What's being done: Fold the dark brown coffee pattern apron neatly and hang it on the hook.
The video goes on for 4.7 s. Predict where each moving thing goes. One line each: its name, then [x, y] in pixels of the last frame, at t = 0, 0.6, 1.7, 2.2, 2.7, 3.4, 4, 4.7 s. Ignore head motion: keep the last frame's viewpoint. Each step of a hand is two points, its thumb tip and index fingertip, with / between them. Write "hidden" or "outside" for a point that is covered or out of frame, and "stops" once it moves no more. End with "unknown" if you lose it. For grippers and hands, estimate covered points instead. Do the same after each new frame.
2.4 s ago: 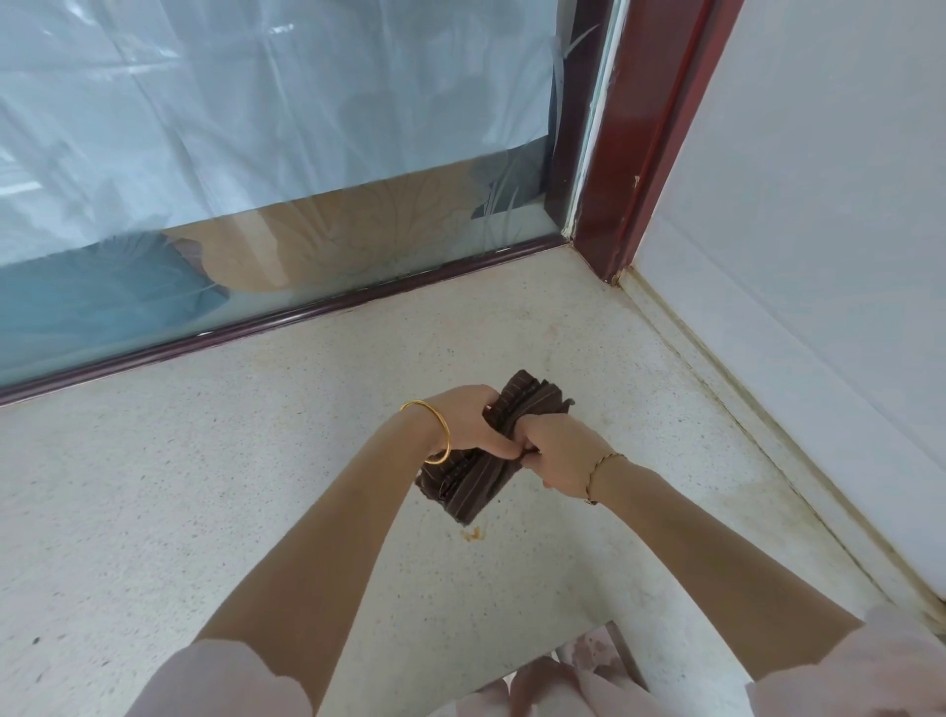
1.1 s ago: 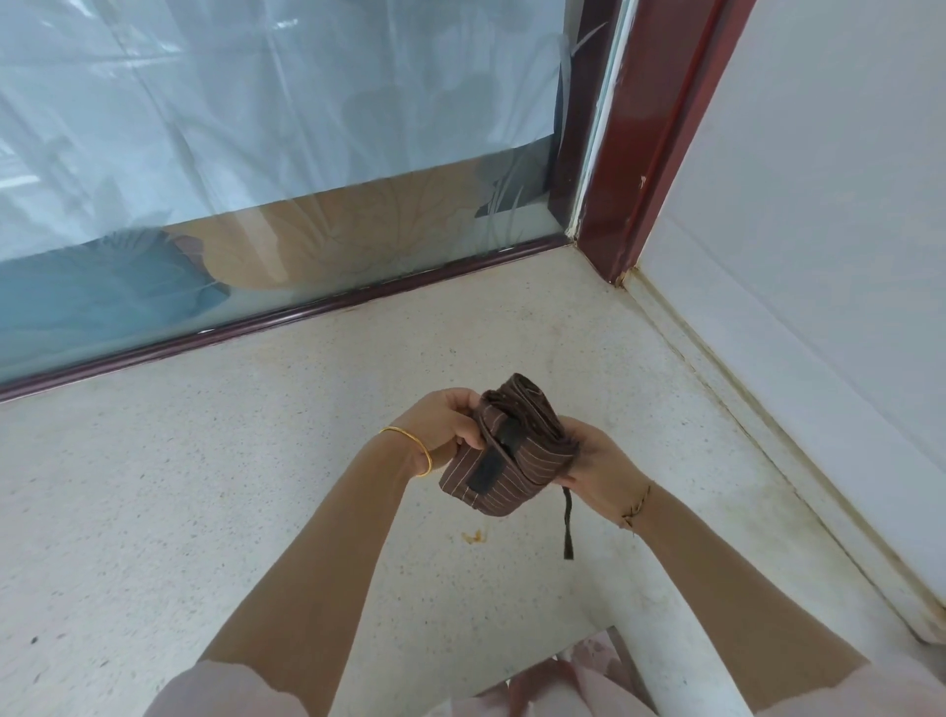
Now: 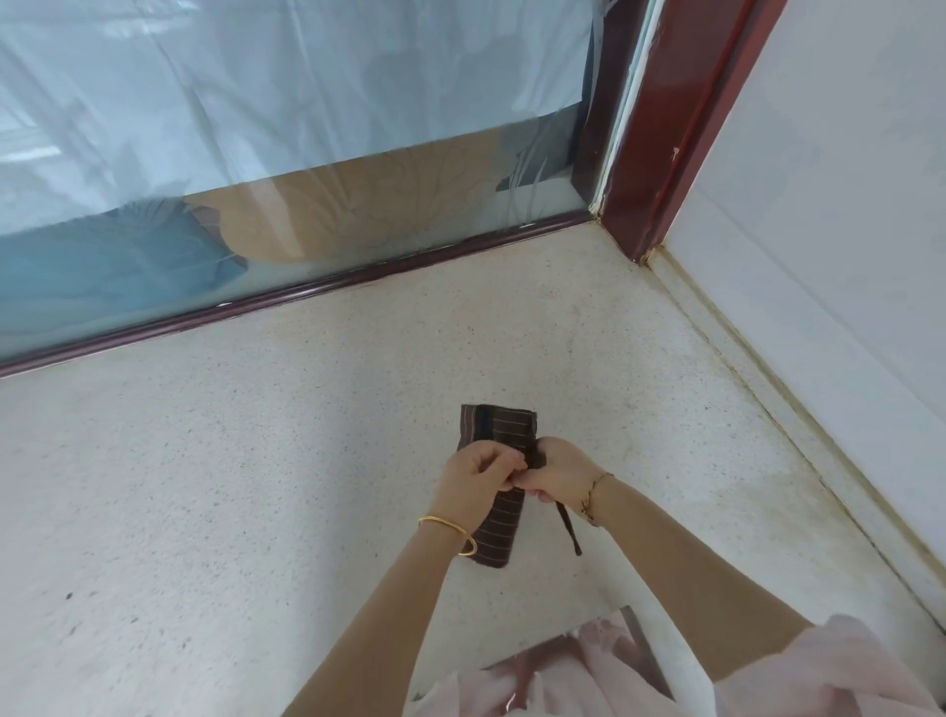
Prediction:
rolled dark brown striped apron: [497, 485] [491, 513] [499, 528] [505, 536] [501, 551] [502, 545] [508, 542] [499, 548]
left hand: [516, 455]/[527, 466] [508, 490]/[524, 469] [524, 475]/[524, 473] [513, 490]/[534, 486] [517, 506]/[521, 499] [518, 495]/[516, 495] [511, 488]/[504, 499] [543, 500]/[540, 494]
right hand: [512, 481]/[514, 481] [512, 486]/[517, 479] [522, 494]/[526, 500] [541, 474]/[524, 473] [536, 504]/[520, 496] [534, 520]/[548, 507] [560, 510]/[562, 516] [532, 488]/[538, 506]

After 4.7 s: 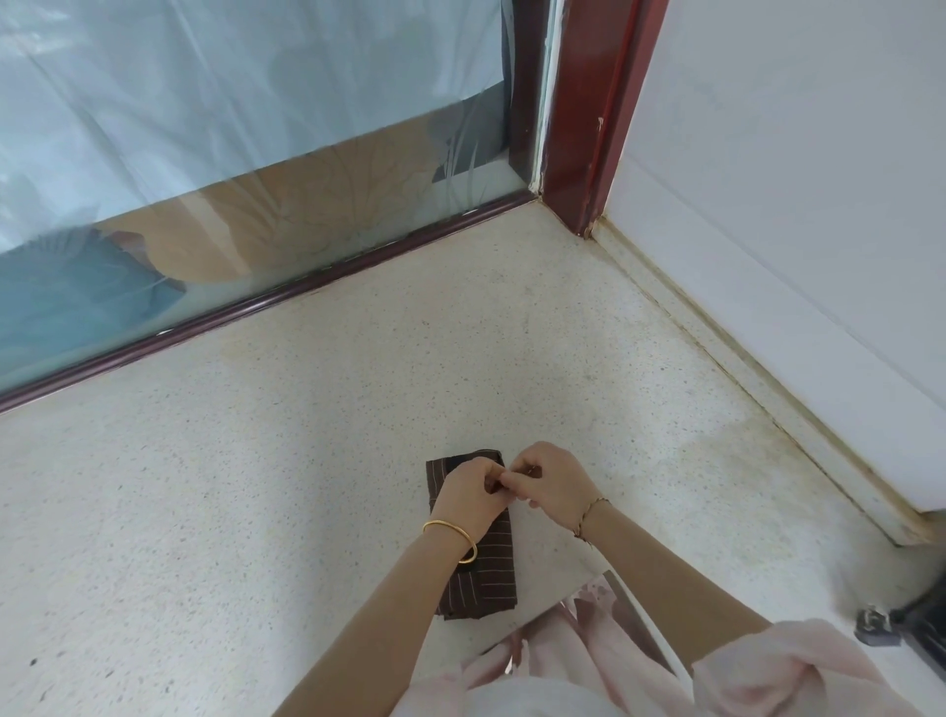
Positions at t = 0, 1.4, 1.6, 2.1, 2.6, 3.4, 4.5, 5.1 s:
rolled dark brown striped apron: [476, 535] [473, 518] [465, 500] [469, 502] [470, 498] [575, 348] hidden hidden
left hand: [514, 481]/[511, 476] [475, 475]/[483, 469] [483, 474]/[489, 470] [492, 480]/[488, 482] [485, 472]/[472, 467] [563, 319]/[555, 305] unknown
right hand: [500, 471]/[508, 488] [498, 476]/[491, 478] [501, 473]/[501, 472] [509, 479]/[503, 474] [519, 485]/[533, 471] [597, 328]/[567, 324] unknown

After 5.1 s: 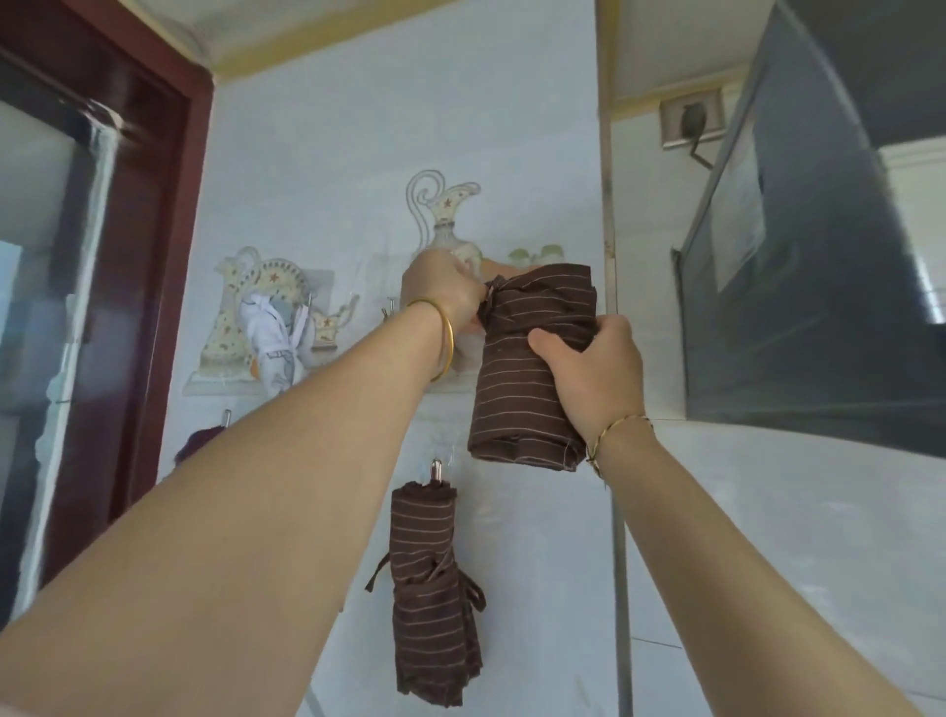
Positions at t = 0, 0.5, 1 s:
rolled dark brown striped apron: [532, 367] [530, 380] [522, 412]
right hand: [534, 320]/[572, 315] [533, 338]/[577, 329] [530, 373]/[576, 359]

